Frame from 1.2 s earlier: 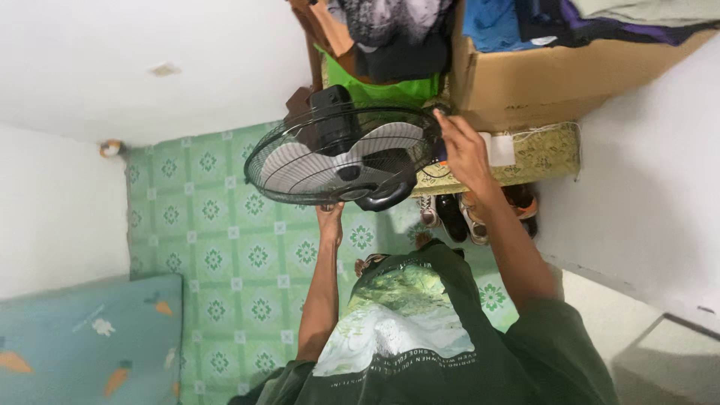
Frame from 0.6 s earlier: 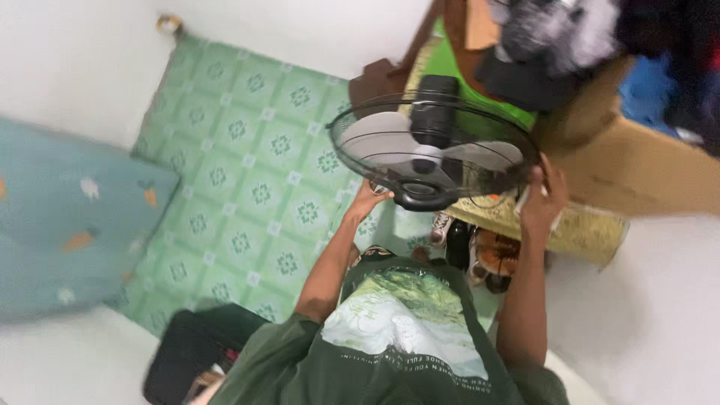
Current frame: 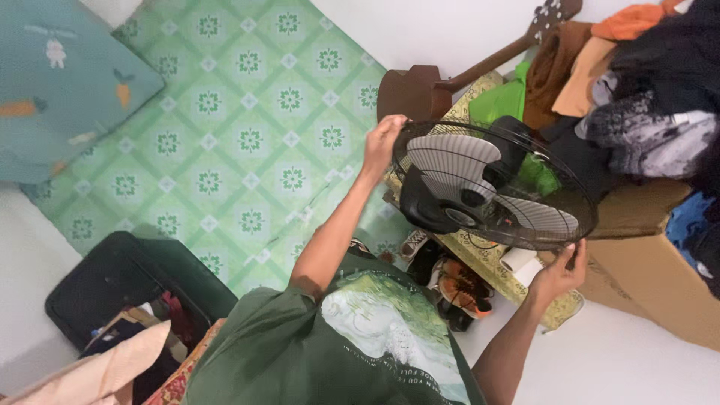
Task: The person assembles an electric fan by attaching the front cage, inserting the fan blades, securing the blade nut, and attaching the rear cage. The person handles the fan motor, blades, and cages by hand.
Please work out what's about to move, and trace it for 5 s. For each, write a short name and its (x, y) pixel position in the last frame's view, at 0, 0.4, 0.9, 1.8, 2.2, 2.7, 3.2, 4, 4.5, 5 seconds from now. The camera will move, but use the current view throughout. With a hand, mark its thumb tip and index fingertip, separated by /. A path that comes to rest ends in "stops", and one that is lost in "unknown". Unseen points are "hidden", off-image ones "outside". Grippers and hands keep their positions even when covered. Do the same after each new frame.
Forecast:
black wire fan cage: (491, 189) (481, 181) (487, 182) (496, 191) (499, 191) (515, 197) (502, 183) (502, 174) (501, 172) (513, 177)
left hand: (400, 120)/(408, 121) (418, 128)/(423, 129) (437, 130)/(441, 132) (442, 141)/(456, 142) (443, 144)/(457, 143) (407, 148)/(416, 145) (421, 173)/(437, 178) (424, 172)/(427, 171) (426, 171)/(426, 182) (421, 161)/(425, 166)
right hand: (571, 244)/(580, 235) (582, 246)/(593, 236) (599, 251)/(610, 239) (598, 258)/(621, 247) (593, 260)/(613, 246) (597, 259)/(609, 244) (587, 248)/(599, 234) (588, 242)/(597, 229) (587, 245)/(595, 228) (590, 253)/(597, 242)

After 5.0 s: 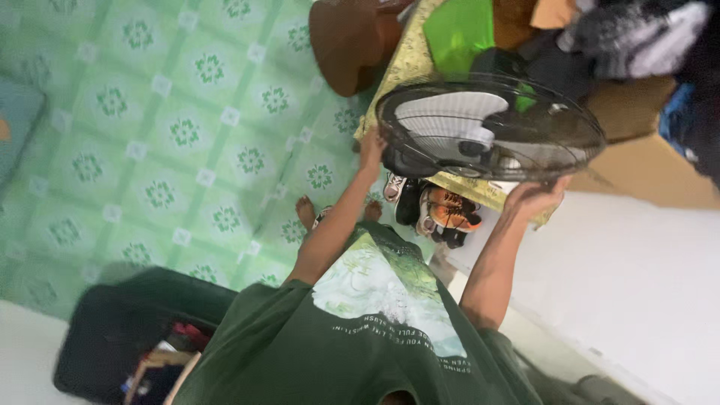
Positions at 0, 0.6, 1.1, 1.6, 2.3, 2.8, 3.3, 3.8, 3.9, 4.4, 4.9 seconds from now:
black wire fan cage: (489, 133) (486, 132) (483, 128) (471, 127) (468, 129) (465, 121) (479, 115) stops
left hand: (375, 119)/(380, 122) (485, 157)/(473, 70) (519, 164)/(564, 84) (515, 160)/(554, 88) (511, 160)/(543, 91) (509, 155)/(523, 60) (314, 130)/(320, 112) (383, 163)/(390, 158) (413, 171)/(418, 167) (527, 284)/(531, 279) outside/(644, 404)
right hand: (569, 176)/(572, 159) (486, 178)/(473, 170) (482, 172)/(477, 171) (473, 165)/(474, 157) (468, 168)/(475, 161) (471, 176)/(472, 169) (462, 196)/(451, 187) (476, 227)/(464, 211) (485, 240)/(473, 220) (544, 361)/(542, 334) outside

